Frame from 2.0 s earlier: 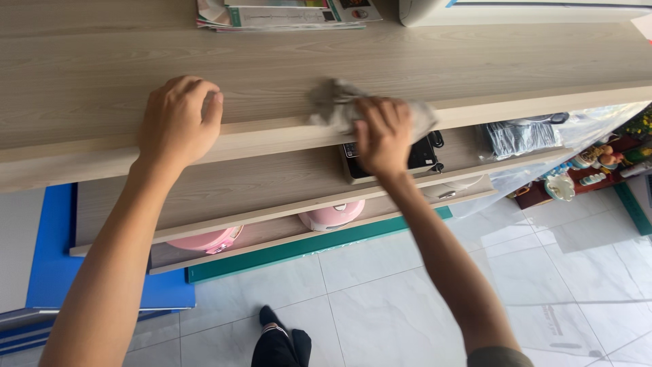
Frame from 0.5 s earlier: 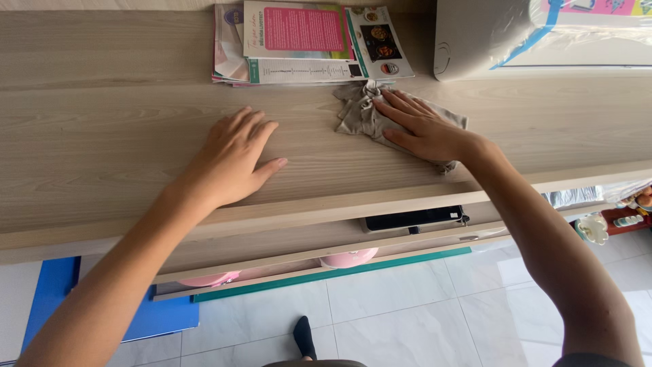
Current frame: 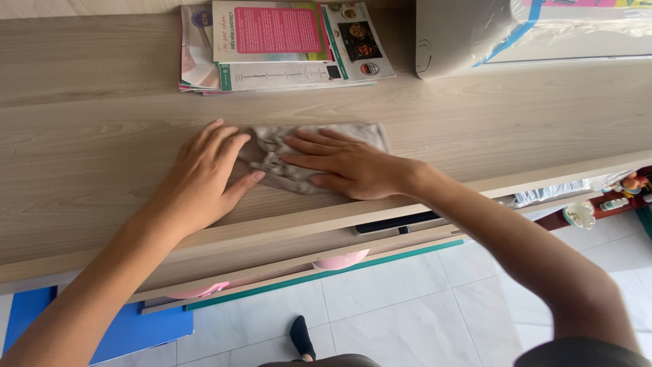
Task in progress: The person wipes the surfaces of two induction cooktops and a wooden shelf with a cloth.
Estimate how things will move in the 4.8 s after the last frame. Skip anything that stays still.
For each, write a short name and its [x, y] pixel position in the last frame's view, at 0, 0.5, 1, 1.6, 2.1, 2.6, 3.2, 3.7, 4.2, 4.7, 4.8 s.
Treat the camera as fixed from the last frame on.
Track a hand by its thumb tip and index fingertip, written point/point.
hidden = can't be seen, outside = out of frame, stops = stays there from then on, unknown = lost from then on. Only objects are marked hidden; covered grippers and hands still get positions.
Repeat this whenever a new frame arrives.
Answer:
grey-beige cloth: [311, 155] [343, 122] [402, 191] [481, 186] [460, 187] [552, 174] [511, 175] [583, 166] [643, 164] [642, 163] outside
left hand: [260, 179]/[243, 135] [283, 146]/[272, 113] [348, 163]/[337, 134] [416, 177]/[398, 153] [419, 166]/[400, 153] [421, 170]/[405, 157] [416, 170]/[397, 145] [471, 175]/[451, 150] [558, 166]/[537, 147] [596, 158]/[578, 140] [603, 159]/[580, 137]
right hand: [311, 181]/[284, 152] [330, 143]/[313, 109] [412, 182]/[393, 176] [471, 195]/[465, 169] [432, 211]/[441, 180] [535, 180]/[526, 158] [498, 185]/[496, 165] [570, 173]/[562, 159] [636, 167]/[622, 153] [628, 168]/[622, 154] [651, 161]/[639, 150]

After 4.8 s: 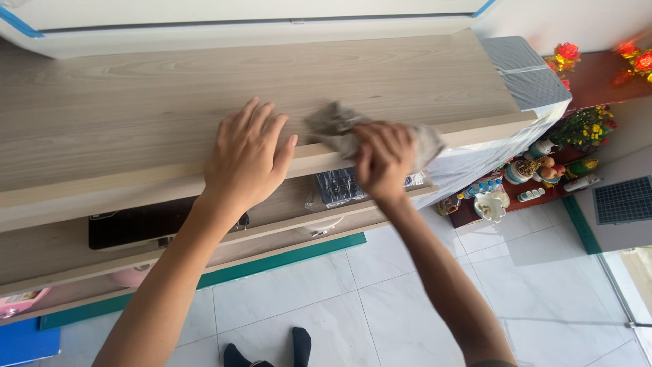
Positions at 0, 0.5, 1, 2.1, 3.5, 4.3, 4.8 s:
grey-beige cloth: [374, 138] [481, 113] [413, 131] [498, 116] [435, 83] [412, 89] [273, 96]
left hand: [292, 141]/[279, 117] [295, 143]/[284, 115] [296, 143]/[286, 115] [394, 141]/[376, 116] [401, 142]/[381, 116] [341, 140]/[314, 110] [169, 152]/[139, 136]
right hand: [364, 140]/[357, 127] [483, 114]/[469, 110] [408, 134]/[397, 124] [510, 109]/[493, 109] [421, 98]/[411, 70] [394, 94]/[391, 66] [241, 102]/[237, 70]

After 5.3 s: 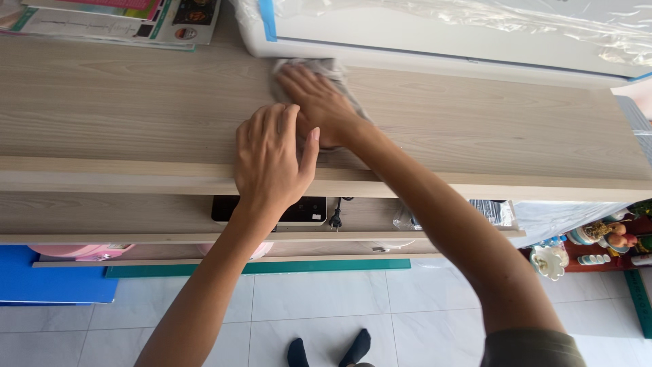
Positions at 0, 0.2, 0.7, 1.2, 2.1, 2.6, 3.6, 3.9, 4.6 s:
grey-beige cloth: [318, 94] [275, 102] [385, 114] [489, 126] [533, 137] [375, 113] [296, 96] [319, 107] [382, 114]
left hand: [316, 131]/[294, 109] [313, 132]/[288, 101] [311, 135]/[288, 117] [437, 161]/[415, 139] [491, 170]/[472, 145] [437, 157]/[425, 141] [311, 126]/[298, 114] [274, 144]/[260, 124] [300, 146]/[294, 137]
right hand: [280, 107]/[281, 70] [253, 141]/[238, 96] [372, 136]/[358, 106] [473, 141]/[463, 111] [511, 143]/[514, 114] [353, 155]/[342, 115] [293, 135]/[278, 90] [332, 134]/[298, 108] [394, 137]/[367, 109]

